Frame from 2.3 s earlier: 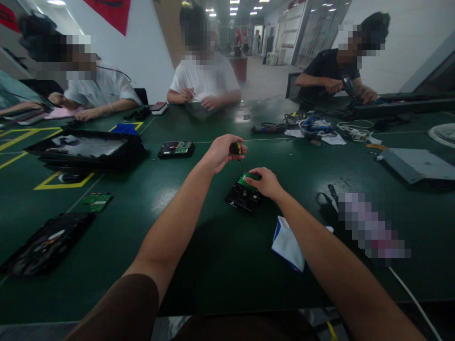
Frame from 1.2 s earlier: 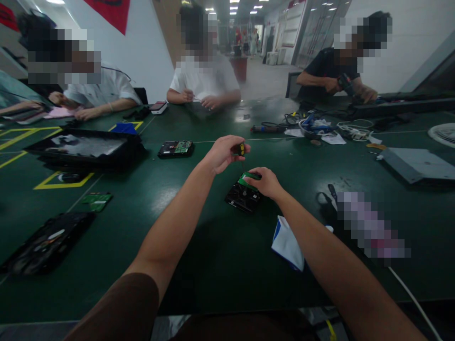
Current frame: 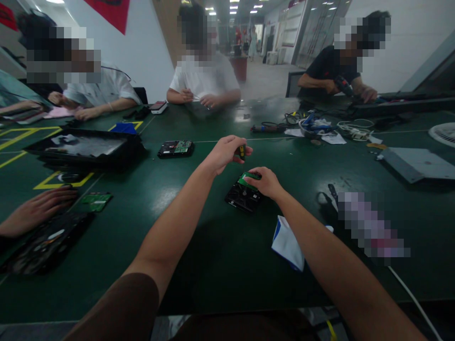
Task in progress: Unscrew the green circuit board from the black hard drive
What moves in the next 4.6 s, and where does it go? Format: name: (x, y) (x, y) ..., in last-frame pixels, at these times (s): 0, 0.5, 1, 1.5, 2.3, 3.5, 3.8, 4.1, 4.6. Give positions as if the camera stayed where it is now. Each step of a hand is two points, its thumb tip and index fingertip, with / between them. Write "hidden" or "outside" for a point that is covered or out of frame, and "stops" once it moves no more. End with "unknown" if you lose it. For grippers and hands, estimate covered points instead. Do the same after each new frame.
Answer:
left hand: (246, 139)/(247, 144) (244, 138)/(248, 137) (247, 147)/(248, 135) (247, 145)/(252, 137) (246, 146)/(246, 137) (243, 142)/(250, 135) (250, 146)/(250, 136) (251, 149)/(246, 135) (249, 146)/(251, 138)

